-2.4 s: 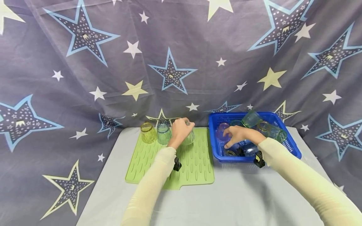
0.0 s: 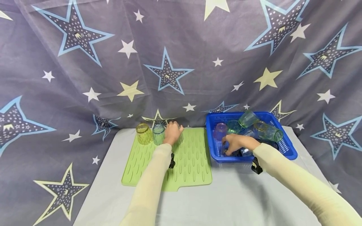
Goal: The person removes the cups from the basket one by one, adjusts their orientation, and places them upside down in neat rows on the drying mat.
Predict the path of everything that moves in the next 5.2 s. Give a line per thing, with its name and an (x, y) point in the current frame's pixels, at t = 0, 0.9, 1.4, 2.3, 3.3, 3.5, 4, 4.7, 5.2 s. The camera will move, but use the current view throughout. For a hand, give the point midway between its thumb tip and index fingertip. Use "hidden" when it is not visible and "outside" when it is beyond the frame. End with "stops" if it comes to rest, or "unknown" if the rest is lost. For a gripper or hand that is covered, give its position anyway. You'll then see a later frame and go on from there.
amber glass cup: (228, 149) (230, 126) (228, 122) (222, 121) (219, 125) (219, 125) (216, 127) (210, 128) (203, 129)
left hand: (175, 126) (175, 125) (175, 126) (187, 111) (214, 109) (217, 112) (212, 115) (206, 117) (200, 119)
right hand: (219, 149) (229, 122) (228, 118) (222, 116) (214, 117) (214, 117) (211, 118) (217, 116) (218, 122)

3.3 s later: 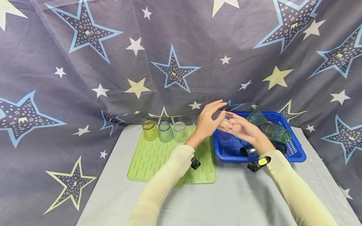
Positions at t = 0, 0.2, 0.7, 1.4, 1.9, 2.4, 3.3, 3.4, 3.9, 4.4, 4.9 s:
amber glass cup: (225, 124) (225, 124) (222, 126) (215, 127) (208, 128) (202, 130) (199, 133) (198, 133) (198, 136) stops
left hand: (220, 107) (223, 111) (218, 114) (212, 116) (206, 118) (202, 122) (198, 125) (198, 125) (197, 127) (195, 129) (195, 130)
right hand: (220, 115) (220, 116) (217, 117) (223, 115) (224, 121) (230, 134) (242, 148) (242, 148) (244, 150) (241, 151) (239, 153)

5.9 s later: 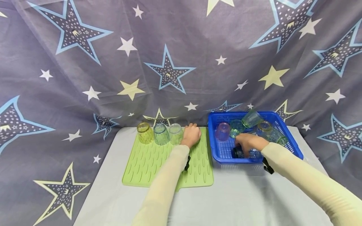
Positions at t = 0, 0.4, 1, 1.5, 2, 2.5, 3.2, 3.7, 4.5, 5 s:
dark gray glass cup: (243, 152) (243, 152) (239, 148) (239, 140) (236, 133) (229, 129) (226, 130) (228, 132) (224, 135) (223, 136)
left hand: (193, 132) (194, 132) (194, 131) (194, 131) (194, 131) (194, 131) (196, 133) (199, 125) (223, 111) (229, 121)
right hand: (236, 154) (236, 153) (232, 145) (234, 135) (233, 129) (229, 126) (227, 126) (228, 127) (220, 127) (218, 129)

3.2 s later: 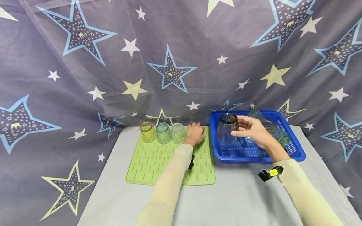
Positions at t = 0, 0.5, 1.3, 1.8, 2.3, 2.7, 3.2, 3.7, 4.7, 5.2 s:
dark gray glass cup: (227, 129) (229, 130) (224, 132) (223, 133) (226, 133) (223, 131) (210, 127) (190, 129) (155, 144) (151, 149)
light green glass cup: (256, 116) (256, 116) (256, 116) (256, 116) (256, 116) (256, 116) (256, 116) (254, 117) (250, 121) (249, 121)
left hand: (198, 132) (201, 124) (225, 110) (230, 120) (228, 116) (224, 113) (211, 111) (188, 114) (153, 130) (148, 134)
right hand: (228, 125) (229, 126) (222, 126) (219, 128) (220, 127) (218, 123) (221, 118) (226, 116) (241, 118) (242, 118)

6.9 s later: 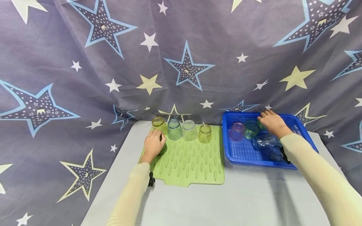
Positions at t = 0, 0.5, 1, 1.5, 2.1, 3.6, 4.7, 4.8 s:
light green glass cup: (263, 124) (263, 124) (262, 124) (263, 123) (266, 123) (256, 127) (244, 131) (243, 130)
right hand: (258, 122) (257, 122) (258, 122) (258, 123) (263, 121) (253, 124) (242, 128) (241, 128)

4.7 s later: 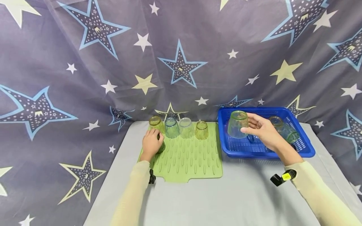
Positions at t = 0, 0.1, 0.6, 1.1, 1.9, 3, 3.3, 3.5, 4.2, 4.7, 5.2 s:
light green glass cup: (238, 124) (237, 124) (235, 126) (234, 125) (224, 124) (222, 127) (222, 127) (222, 127) (213, 127) (197, 130) (184, 136)
left hand: (157, 134) (157, 134) (157, 133) (160, 125) (210, 109) (224, 112) (222, 113) (222, 112) (212, 113) (197, 120) (184, 124)
right hand: (236, 122) (235, 122) (233, 122) (232, 122) (220, 121) (217, 122) (216, 122) (216, 121) (222, 114) (234, 113) (242, 120)

